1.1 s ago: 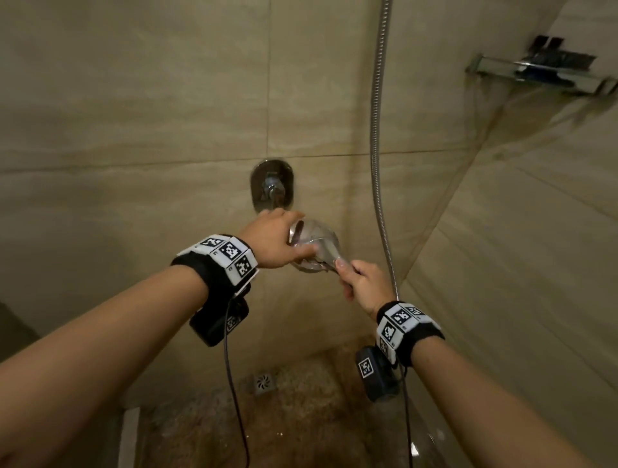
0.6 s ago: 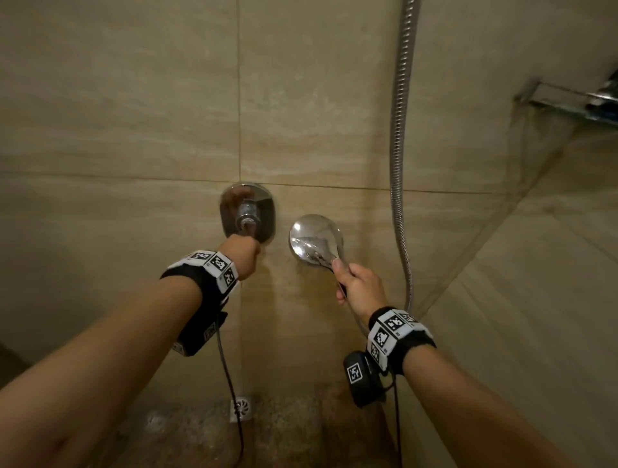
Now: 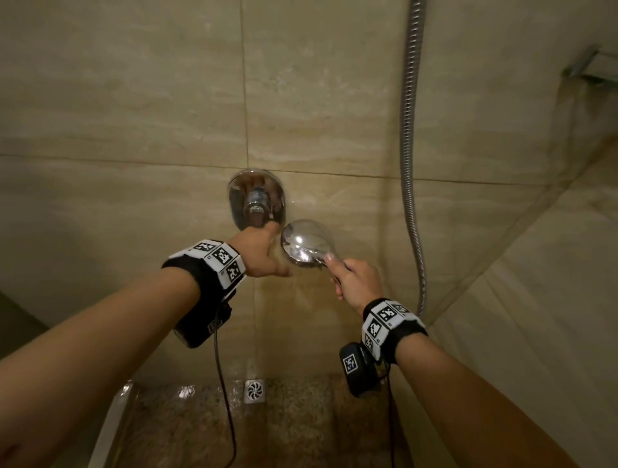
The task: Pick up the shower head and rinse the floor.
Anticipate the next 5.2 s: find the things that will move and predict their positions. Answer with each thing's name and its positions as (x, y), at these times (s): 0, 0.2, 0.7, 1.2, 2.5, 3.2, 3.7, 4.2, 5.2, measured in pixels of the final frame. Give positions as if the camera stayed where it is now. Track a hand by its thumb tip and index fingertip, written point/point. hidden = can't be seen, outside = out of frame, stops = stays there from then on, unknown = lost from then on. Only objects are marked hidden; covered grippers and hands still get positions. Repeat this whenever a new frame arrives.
chrome handheld shower head with hose: (312, 247) (308, 245) (290, 248) (272, 234) (285, 199) (301, 200) (299, 185) (299, 71) hidden
left hand: (292, 272)/(278, 230) (309, 273)/(300, 202) (298, 282)/(309, 222) (278, 267)/(285, 220) (292, 220)/(279, 189) (270, 149)/(249, 162) (299, 155)/(275, 134) (313, 78)/(271, 68) unknown
right hand: (326, 252)/(333, 282) (320, 251)/(327, 283) (295, 253)/(314, 281) (273, 240)/(298, 269) (309, 220)/(325, 219) (330, 224)/(344, 224) (324, 202)/(334, 200) (333, 128)/(370, 102) unknown

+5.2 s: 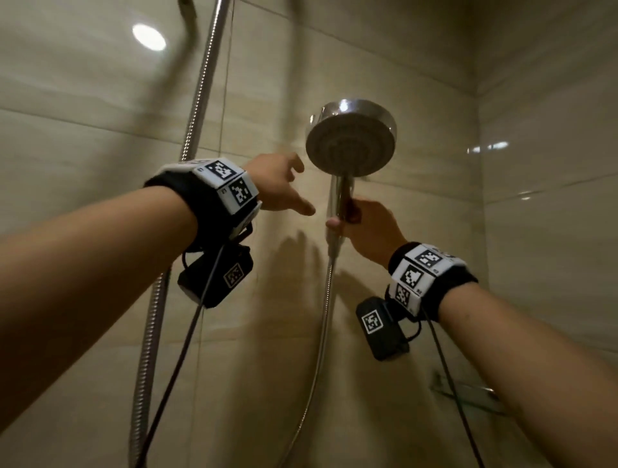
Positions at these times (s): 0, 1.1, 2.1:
chrome handheld shower head with hose: (349, 152) outside outside
left hand: (318, 209)/(302, 170) (355, 118)/(348, 102) (349, 116)/(337, 109)
right hand: (324, 218)/(341, 223) (353, 54)/(361, 60) (352, 69)/(359, 76)

